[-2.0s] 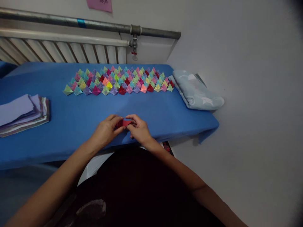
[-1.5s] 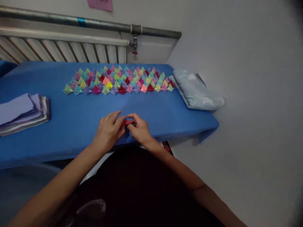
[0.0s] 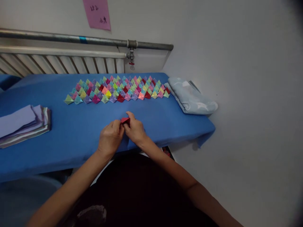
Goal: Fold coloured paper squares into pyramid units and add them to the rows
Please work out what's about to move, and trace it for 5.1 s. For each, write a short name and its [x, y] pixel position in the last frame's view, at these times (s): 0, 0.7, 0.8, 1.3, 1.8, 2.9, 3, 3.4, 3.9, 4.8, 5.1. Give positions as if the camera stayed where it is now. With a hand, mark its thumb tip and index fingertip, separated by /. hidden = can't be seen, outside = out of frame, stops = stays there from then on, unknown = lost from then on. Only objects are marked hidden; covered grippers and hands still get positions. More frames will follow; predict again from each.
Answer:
red folded paper: [125, 121] [124, 122] [123, 121] [124, 125] [119, 129] [124, 128] [122, 126] [121, 125] [118, 128] stops
left hand: [120, 124]/[121, 127] [120, 124]/[118, 122] [120, 124]/[119, 122] [118, 127]/[122, 123] [118, 125]/[112, 123] [125, 132]/[120, 136] [124, 131]/[119, 135] [124, 130]/[118, 135] [115, 126]/[114, 131] [114, 127]/[112, 128] [114, 129]/[118, 129]
right hand: [125, 123]/[124, 112] [126, 124]/[125, 114] [126, 124]/[124, 118] [130, 123]/[124, 122] [125, 133]/[120, 130] [127, 120]/[126, 122] [124, 123]/[124, 123] [122, 128]/[123, 125] [121, 130]/[121, 128] [121, 127]/[119, 127] [122, 131]/[117, 130]

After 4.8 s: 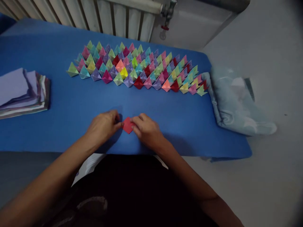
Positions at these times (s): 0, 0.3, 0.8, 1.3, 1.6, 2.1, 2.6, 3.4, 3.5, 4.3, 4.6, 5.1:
left hand: [123, 122]/[121, 123] [124, 128]/[128, 127] [124, 128]/[126, 126] [123, 128]/[125, 124] [123, 129]/[126, 127] [126, 128]/[132, 123] [127, 125]/[130, 125] [131, 118]/[127, 123] [130, 119]/[125, 124] [122, 125]/[128, 124] [116, 128]/[126, 125] [124, 131]/[131, 126]
right hand: [133, 125]/[129, 123] [132, 131]/[127, 127] [133, 128]/[130, 129] [135, 126]/[131, 126] [136, 126]/[130, 127] [135, 127]/[130, 127] [136, 124]/[133, 127] [133, 120]/[133, 123] [133, 120]/[133, 123] [133, 120]/[134, 123] [134, 122]/[137, 123] [135, 121]/[137, 123]

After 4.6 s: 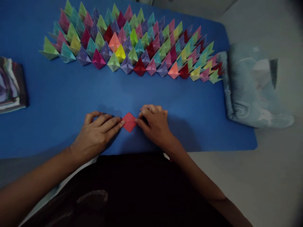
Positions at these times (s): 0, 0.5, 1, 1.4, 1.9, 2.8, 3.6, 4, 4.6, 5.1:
red folded paper: [129, 122] [129, 121] [131, 124] [134, 118] [135, 115] [134, 128] [135, 126] [135, 126] [136, 123] [134, 122]
left hand: [114, 128]/[126, 123] [124, 131]/[132, 123] [129, 118]/[132, 116] [131, 118]/[127, 115] [130, 113]/[131, 112] [127, 133]/[134, 127] [129, 135]/[134, 128] [130, 134]/[134, 127] [132, 131]/[137, 124] [132, 122]/[132, 115]
right hand: [135, 118]/[139, 119] [136, 117]/[138, 119] [140, 116]/[142, 117] [146, 116]/[147, 112] [137, 116]/[134, 117] [141, 129]/[131, 127] [142, 128]/[136, 123] [140, 129]/[137, 125] [140, 125]/[139, 124] [138, 122]/[139, 125]

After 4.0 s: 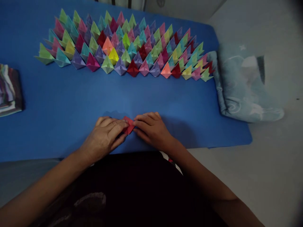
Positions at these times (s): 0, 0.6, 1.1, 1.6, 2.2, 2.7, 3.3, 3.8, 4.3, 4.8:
left hand: [125, 133]/[128, 126] [127, 130]/[131, 123] [126, 121]/[127, 114] [126, 119]/[126, 108] [122, 130]/[130, 126] [121, 131]/[131, 126] [115, 135]/[126, 128] [114, 136]/[123, 127] [126, 127]/[128, 121] [126, 123]/[127, 121]
right hand: [135, 128]/[132, 124] [135, 123]/[134, 123] [132, 121]/[134, 124] [132, 119]/[134, 122] [132, 120]/[134, 121] [136, 130]/[128, 125] [137, 135]/[130, 127] [138, 135]/[132, 127] [138, 134]/[131, 127] [148, 127]/[142, 121]

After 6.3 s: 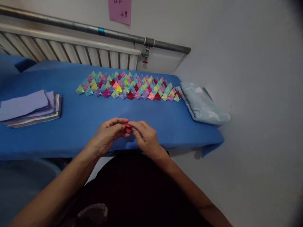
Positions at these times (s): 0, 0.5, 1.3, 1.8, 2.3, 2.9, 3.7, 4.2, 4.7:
red folded paper: [128, 127] [128, 131] [133, 132] [133, 131] [130, 134] [132, 135] [128, 127] stops
left hand: [128, 125]/[128, 121] [131, 134]/[130, 122] [134, 135]/[127, 142] [132, 134]/[125, 141] [129, 131]/[126, 138] [132, 135]/[125, 142] [125, 124]/[122, 130] [125, 126]/[127, 130] [124, 129]/[127, 129]
right hand: [134, 128]/[125, 124] [131, 127]/[131, 129] [133, 127]/[136, 134] [133, 131]/[137, 139] [130, 133]/[136, 141] [133, 130]/[134, 134] [131, 126]/[128, 128] [132, 127]/[128, 130] [130, 130]/[128, 132]

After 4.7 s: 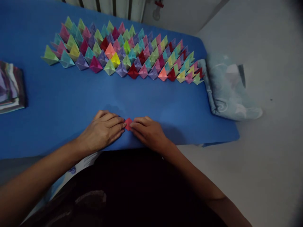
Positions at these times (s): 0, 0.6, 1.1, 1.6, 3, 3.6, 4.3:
left hand: [124, 128]/[127, 126] [123, 125]/[126, 126] [124, 125]/[127, 124] [126, 122]/[125, 124] [127, 121]/[129, 121] [121, 128]/[131, 123] [117, 129]/[126, 124]
right hand: [132, 128]/[130, 129] [133, 125]/[130, 128] [130, 125]/[128, 124] [131, 122]/[131, 124] [132, 119]/[134, 124] [134, 120]/[133, 123] [129, 120]/[129, 122]

